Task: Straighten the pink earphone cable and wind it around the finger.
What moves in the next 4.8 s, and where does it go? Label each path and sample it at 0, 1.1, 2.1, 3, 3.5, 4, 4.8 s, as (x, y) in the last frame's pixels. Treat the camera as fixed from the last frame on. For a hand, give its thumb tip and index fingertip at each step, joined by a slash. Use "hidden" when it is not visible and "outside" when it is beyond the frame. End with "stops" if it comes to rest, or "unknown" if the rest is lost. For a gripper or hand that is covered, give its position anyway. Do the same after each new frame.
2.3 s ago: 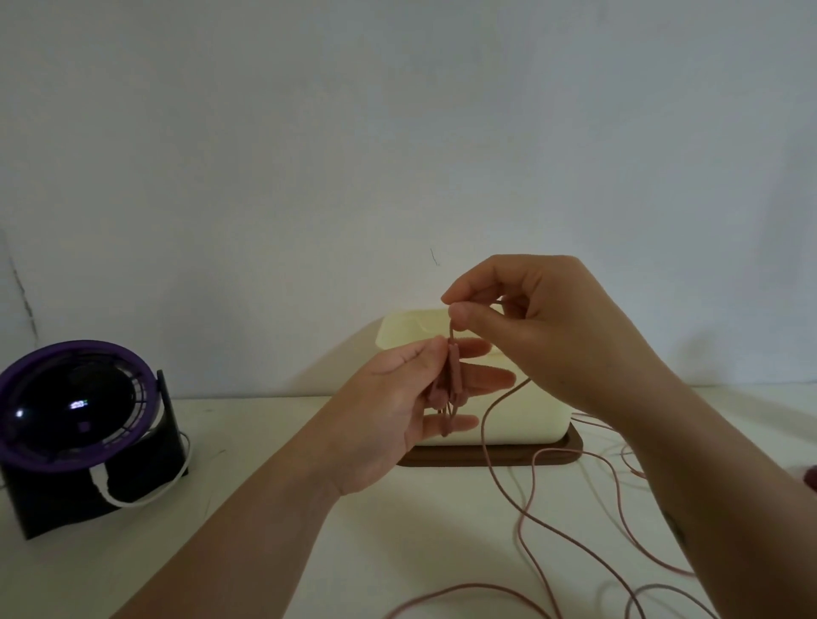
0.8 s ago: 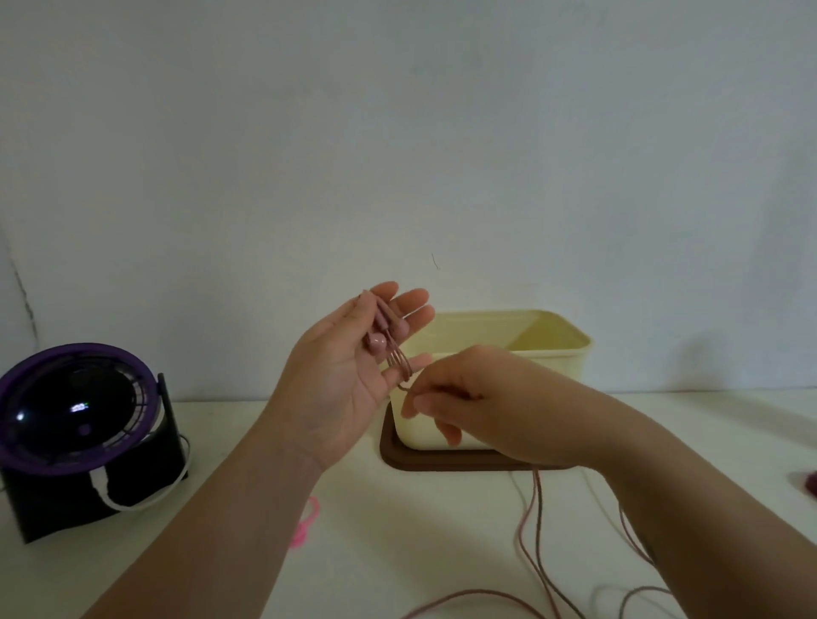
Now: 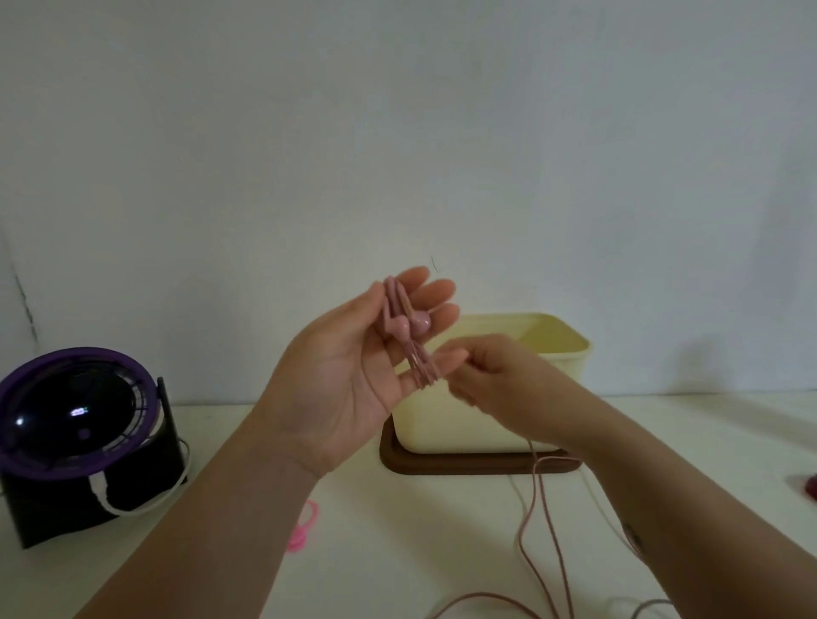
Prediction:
pink wired earphones: (407, 333) (394, 334) (381, 327) (405, 337) (433, 370) (395, 325) (402, 338)
left hand: (389, 287)/(437, 281) (374, 288)/(415, 281) (358, 282)/(408, 277) (380, 286)/(439, 284) (428, 328)/(462, 371) (371, 275)/(432, 274) (383, 280)/(447, 289)
right hand: (427, 355)/(420, 391) (414, 404)/(407, 434) (402, 393)/(398, 426) (419, 366)/(414, 414) (449, 309)/(454, 354) (410, 367)/(408, 409) (428, 330)/(427, 369)

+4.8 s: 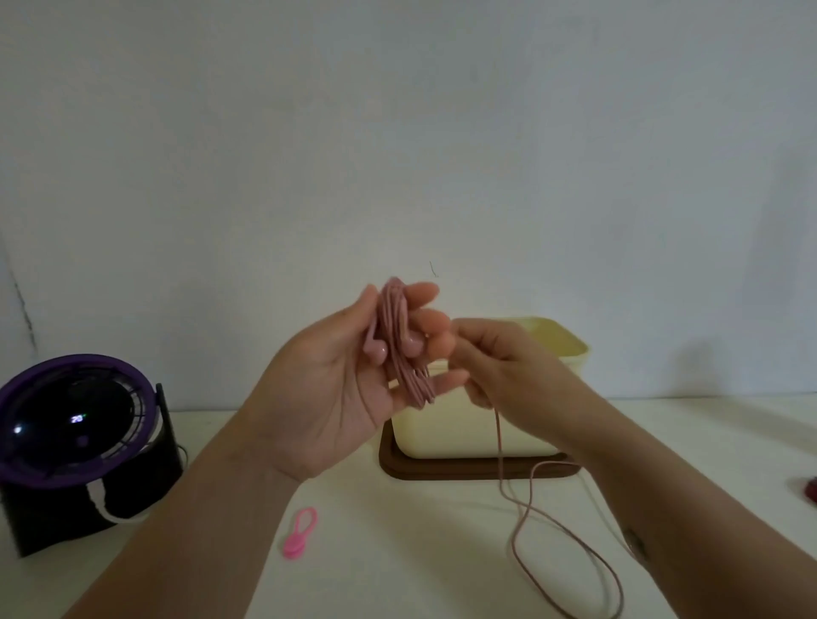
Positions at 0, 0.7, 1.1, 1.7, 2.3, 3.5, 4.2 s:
pink wired earphones: (401, 345) (430, 371) (372, 327) (401, 348) (426, 393) (389, 334) (398, 365)
left hand: (381, 287)/(445, 296) (427, 317)/(485, 349) (345, 284)/(400, 281) (386, 293)/(448, 299) (420, 346)/(463, 384) (371, 285)/(432, 285) (403, 310)/(453, 342)
right hand: (426, 336)/(426, 375) (453, 302)/(456, 353) (403, 388)/(398, 421) (427, 334)/(428, 379) (446, 303)/(442, 343) (414, 338)/(422, 388) (456, 313)/(447, 351)

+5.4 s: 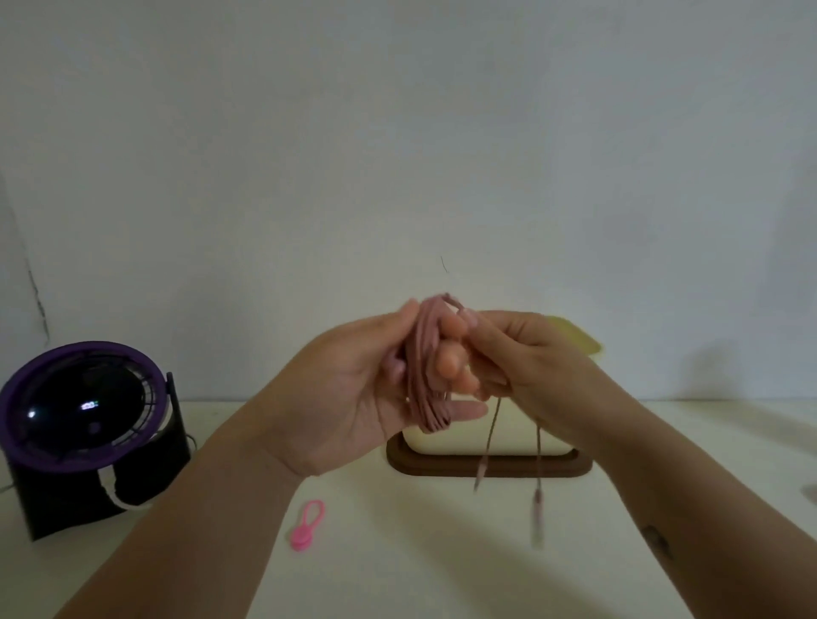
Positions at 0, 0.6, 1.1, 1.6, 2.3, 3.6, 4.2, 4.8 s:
pink wired earphones: (426, 364) (417, 353) (425, 391) (425, 402) (441, 381) (425, 325) (396, 358) (460, 439)
left hand: (426, 304)/(478, 335) (410, 317)/(454, 330) (438, 337)/(468, 385) (477, 376)/(473, 400) (434, 328)/(463, 341) (384, 297)/(417, 309) (365, 311)/(417, 318) (398, 399)/(470, 399)
right hand: (451, 312)/(449, 368) (428, 381)/(437, 413) (424, 378)/(437, 386) (424, 364)/(442, 372) (440, 369)/(436, 363) (446, 332)/(433, 299) (416, 376)/(374, 331) (463, 481)/(452, 393)

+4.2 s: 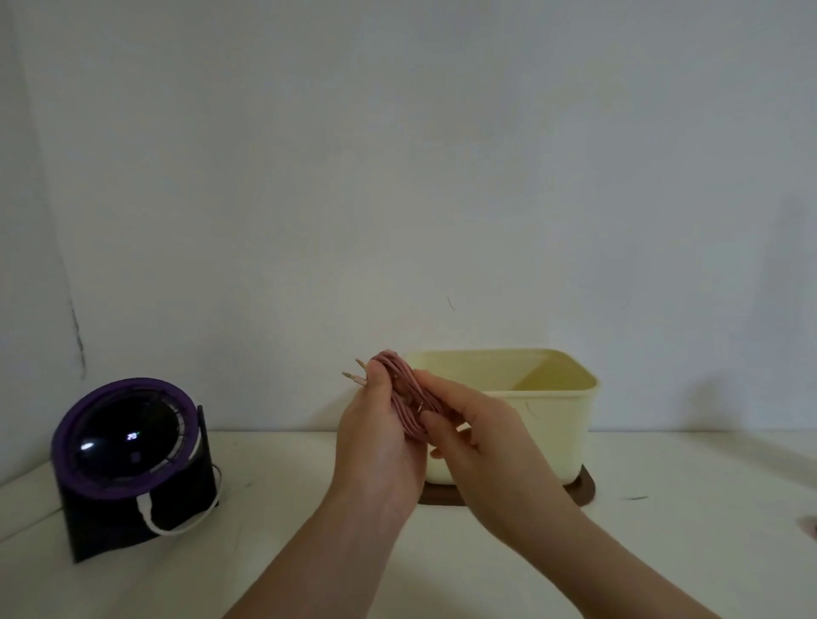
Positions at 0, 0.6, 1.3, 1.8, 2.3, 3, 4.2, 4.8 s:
pink wired earphones: (408, 396) (464, 469) (478, 454) (458, 533) (496, 559) (504, 476) (510, 492) (500, 471)
left hand: (381, 354)/(427, 358) (412, 433)/(473, 434) (460, 486)/(485, 472) (530, 518)/(544, 478) (551, 558)/(571, 544) (468, 511)/(471, 467) (455, 554)/(506, 516) (496, 450)/(505, 463)
right hand: (426, 412)/(390, 372) (467, 505)/(457, 428) (511, 456)/(466, 433) (481, 500)/(447, 507) (506, 512)/(455, 505) (536, 458)/(488, 444) (541, 473)/(491, 459) (505, 453)/(466, 450)

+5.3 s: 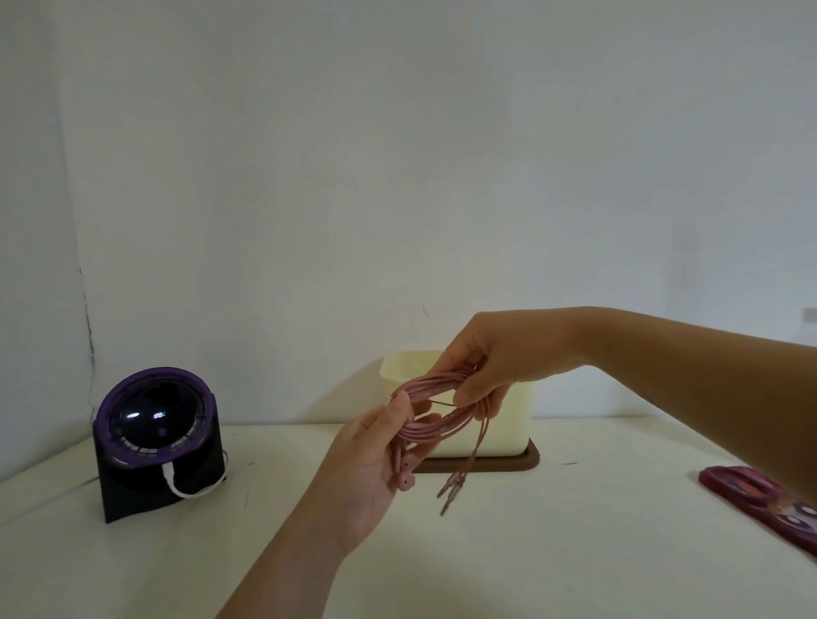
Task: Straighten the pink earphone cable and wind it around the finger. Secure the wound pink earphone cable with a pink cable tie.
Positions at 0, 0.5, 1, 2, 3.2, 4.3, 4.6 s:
pink wired earphones: (437, 408) (443, 412) (431, 414) (427, 447) (271, 454) (447, 471) (453, 474)
pink magnetic cable tie: (320, 508) (320, 508) (320, 508) (320, 508) (320, 508) (469, 467) (470, 467)
left hand: (409, 399)/(431, 417) (437, 419)/(445, 420) (442, 444)/(456, 432) (440, 418)/(477, 443) (277, 440)/(285, 452) (453, 460)/(470, 472) (459, 463)/(473, 464)
right hand: (457, 401)/(428, 397) (442, 383)/(431, 368) (431, 384)/(420, 380) (452, 413)/(435, 414) (325, 511)/(298, 501) (463, 469)/(463, 463) (466, 469)/(460, 460)

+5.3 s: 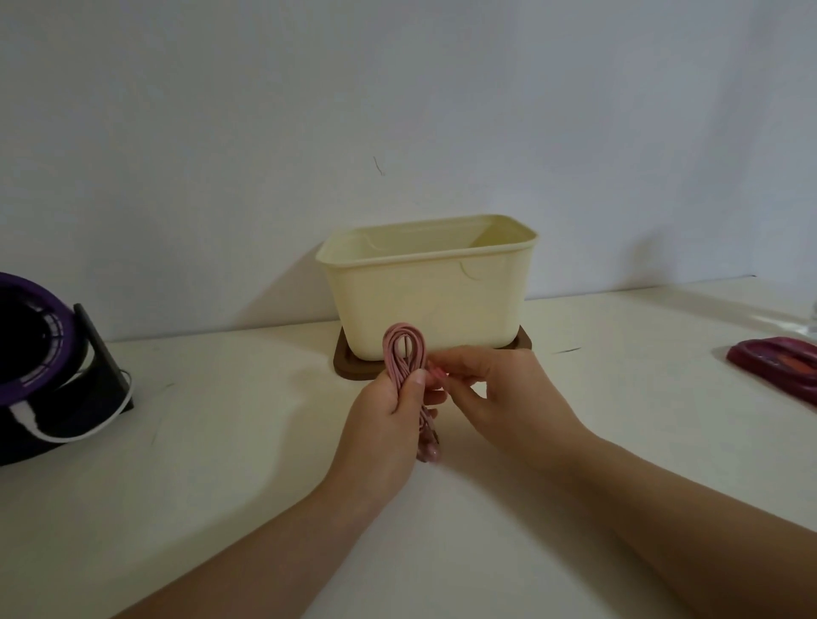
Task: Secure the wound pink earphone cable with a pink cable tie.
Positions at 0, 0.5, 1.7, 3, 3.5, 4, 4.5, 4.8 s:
pink wired earphones: (411, 383) (420, 380) (414, 429) (443, 391) (448, 382) (436, 372) (432, 353) (436, 366)
pink magnetic cable tie: (437, 374) (445, 366) (458, 401) (450, 390) (451, 374) (432, 376) (411, 366) (417, 380)
left hand: (417, 368)/(440, 374) (430, 366)/(441, 355) (457, 398)/(450, 428) (441, 366)/(468, 399) (446, 342)/(470, 376) (442, 341)/(452, 354) (418, 324)/(423, 346) (435, 336)/(430, 357)
right hand: (441, 373)/(422, 373) (440, 357)/(428, 348) (429, 369)/(407, 348) (426, 355)/(449, 362) (428, 345)/(453, 349) (430, 346)/(436, 312) (405, 376)/(415, 365) (422, 371)/(424, 367)

